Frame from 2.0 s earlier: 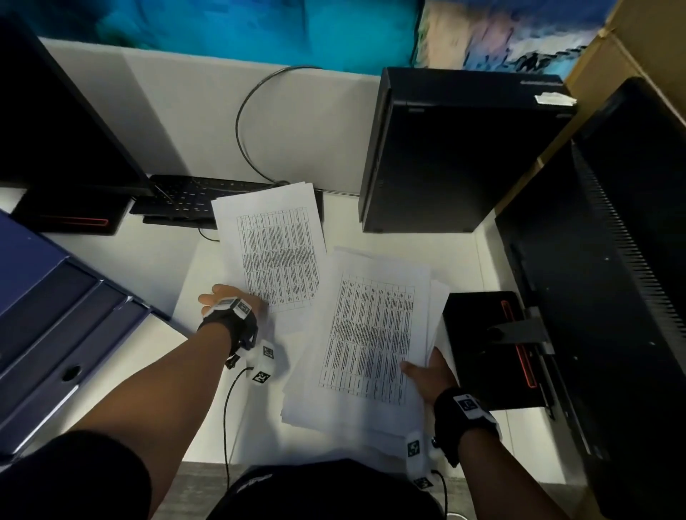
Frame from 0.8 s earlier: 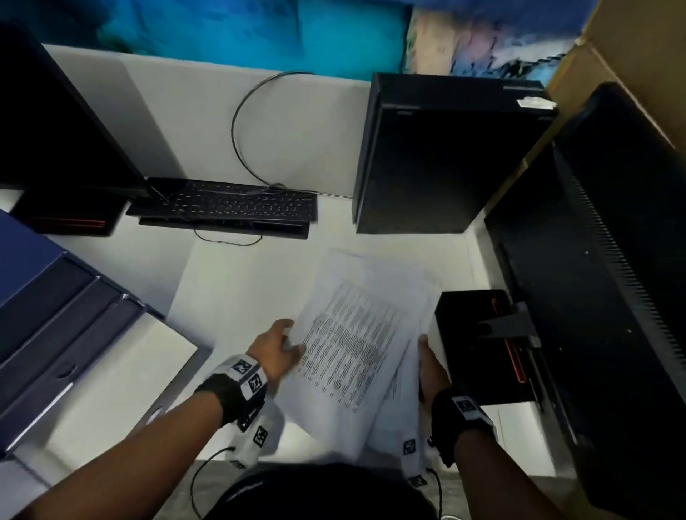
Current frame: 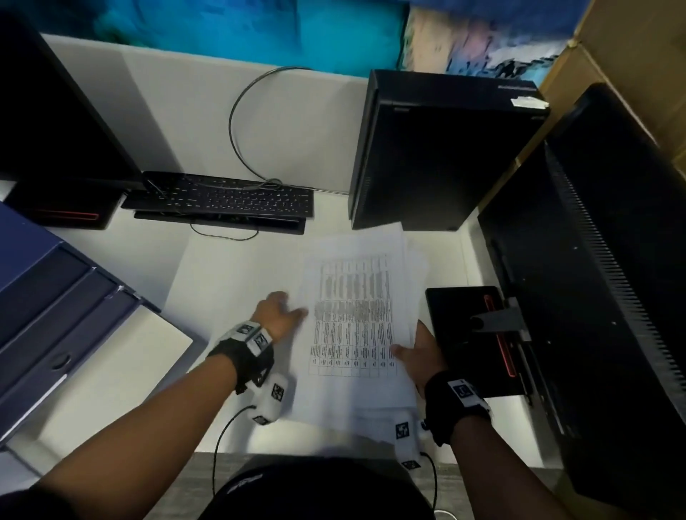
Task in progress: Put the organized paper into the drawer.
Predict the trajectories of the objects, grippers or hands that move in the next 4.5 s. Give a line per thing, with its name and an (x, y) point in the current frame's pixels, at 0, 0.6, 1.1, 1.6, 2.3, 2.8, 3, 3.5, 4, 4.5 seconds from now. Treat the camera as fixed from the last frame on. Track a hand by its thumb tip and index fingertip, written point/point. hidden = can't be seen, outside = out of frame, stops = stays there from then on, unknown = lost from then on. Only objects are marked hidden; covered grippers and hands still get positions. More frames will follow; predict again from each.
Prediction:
thick stack of printed paper: (356, 327) (357, 260) (354, 259) (361, 252) (357, 259) (358, 262) (360, 261) (359, 261) (362, 248) (359, 245)
left hand: (309, 308)/(286, 293) (307, 271)/(286, 235) (284, 264)/(281, 211) (287, 262)/(288, 204) (293, 186)/(284, 171) (288, 179)/(295, 177) (310, 197)/(298, 177) (280, 186)/(287, 176) (317, 245)/(299, 193) (314, 220)/(308, 197)
right hand: (393, 347)/(392, 322) (384, 299)/(395, 277) (414, 289)/(439, 239) (416, 282)/(442, 238) (429, 216)/(455, 202) (448, 205)/(446, 213) (445, 209)/(448, 207) (451, 225)/(451, 209) (408, 258)/(435, 220) (410, 221)/(456, 162)

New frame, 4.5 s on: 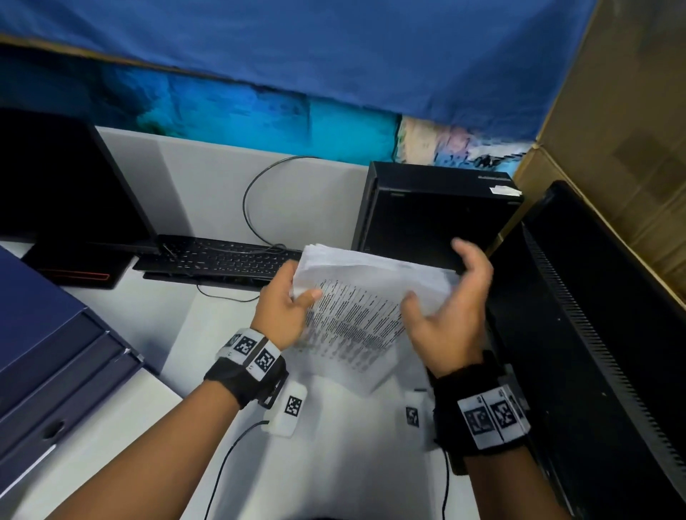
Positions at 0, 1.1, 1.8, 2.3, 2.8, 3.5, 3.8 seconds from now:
thick stack of printed paper: (362, 313) (343, 337) (345, 342) (346, 340) (361, 332) (341, 325) (352, 297)
left hand: (320, 289)/(316, 268) (298, 337)/(277, 312) (264, 304)/(272, 305) (264, 301)/(270, 304) (286, 346)/(276, 324) (319, 304)/(312, 289) (295, 269)/(259, 246)
right hand: (410, 296)/(448, 247) (398, 359)/(414, 346) (430, 325)/(432, 324) (428, 320)/(434, 319) (277, 354)/(290, 303) (353, 311)/(355, 304) (395, 284)/(404, 265)

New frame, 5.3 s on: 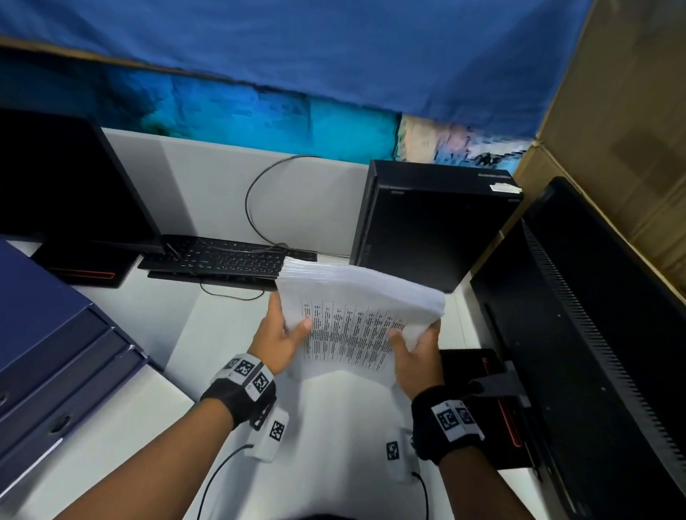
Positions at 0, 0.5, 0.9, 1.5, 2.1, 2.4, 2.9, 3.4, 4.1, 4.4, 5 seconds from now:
thick stack of printed paper: (356, 319) (357, 313) (356, 317) (359, 314) (349, 318) (348, 318) (350, 330) (342, 332) (342, 332) (341, 341) (345, 343)
left hand: (316, 319)/(300, 288) (311, 338)/(298, 312) (308, 254)/(296, 243) (324, 315)/(303, 274) (304, 304)/(321, 288) (326, 305)/(311, 287) (278, 313)/(277, 286) (281, 315)/(272, 300) (280, 311)/(253, 292) (274, 306)/(266, 297) (263, 300)/(272, 303)
right hand: (392, 331)/(414, 308) (383, 339)/(407, 316) (420, 277)/(437, 267) (399, 321)/(427, 290) (370, 294)/(376, 228) (387, 301)/(376, 285) (416, 330)/(418, 315) (404, 343)/(432, 318) (406, 327)/(425, 323) (410, 331)/(439, 319) (428, 323)/(431, 323)

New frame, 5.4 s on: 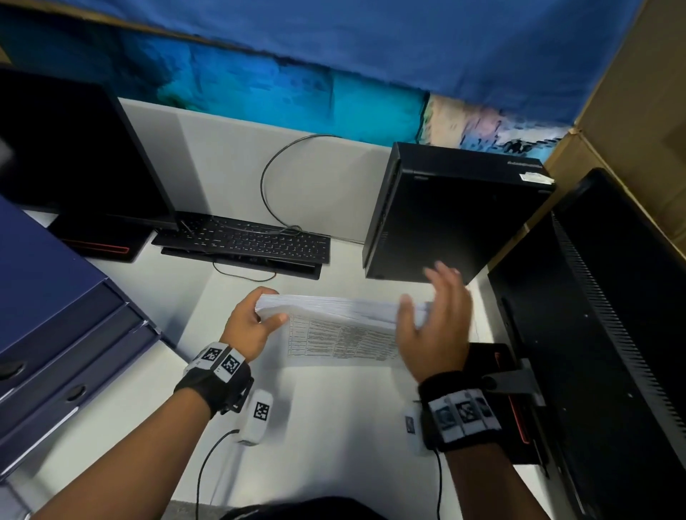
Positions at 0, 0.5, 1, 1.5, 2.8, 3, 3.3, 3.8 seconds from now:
thick stack of printed paper: (347, 327) (367, 313) (354, 304) (363, 298) (359, 310) (360, 303) (350, 299) (358, 305)
left hand: (290, 315)/(282, 300) (293, 315)/(293, 304) (347, 256)/(357, 242) (312, 249)/(303, 232) (317, 310)/(304, 278) (314, 298)/(309, 275) (317, 318)/(305, 295) (302, 240)/(312, 245)
right hand: (409, 296)/(426, 272) (318, 342)/(330, 288) (382, 281)/(385, 257) (418, 283)/(421, 265) (392, 327)/(415, 300) (399, 316)/(419, 301) (376, 339)/(397, 317) (428, 264)/(425, 271)

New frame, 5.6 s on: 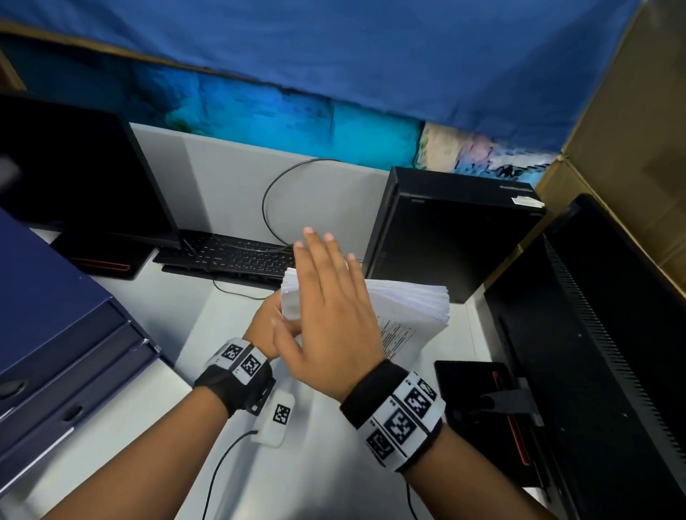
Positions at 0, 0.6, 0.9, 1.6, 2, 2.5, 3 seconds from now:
thick stack of printed paper: (384, 316) (357, 320) (359, 328) (369, 306) (366, 326) stops
left hand: (306, 315)/(311, 296) (322, 319)/(322, 298) (319, 317)/(321, 296) (330, 302)/(318, 278) (329, 283)/(318, 271) (310, 250)/(320, 258) (323, 313)/(304, 291)
right hand: (281, 323)/(299, 252) (372, 335)/(390, 276) (403, 326)/(418, 298) (405, 317)/(419, 304) (418, 299)/(436, 290) (435, 278)/(429, 285) (399, 343)/(416, 322)

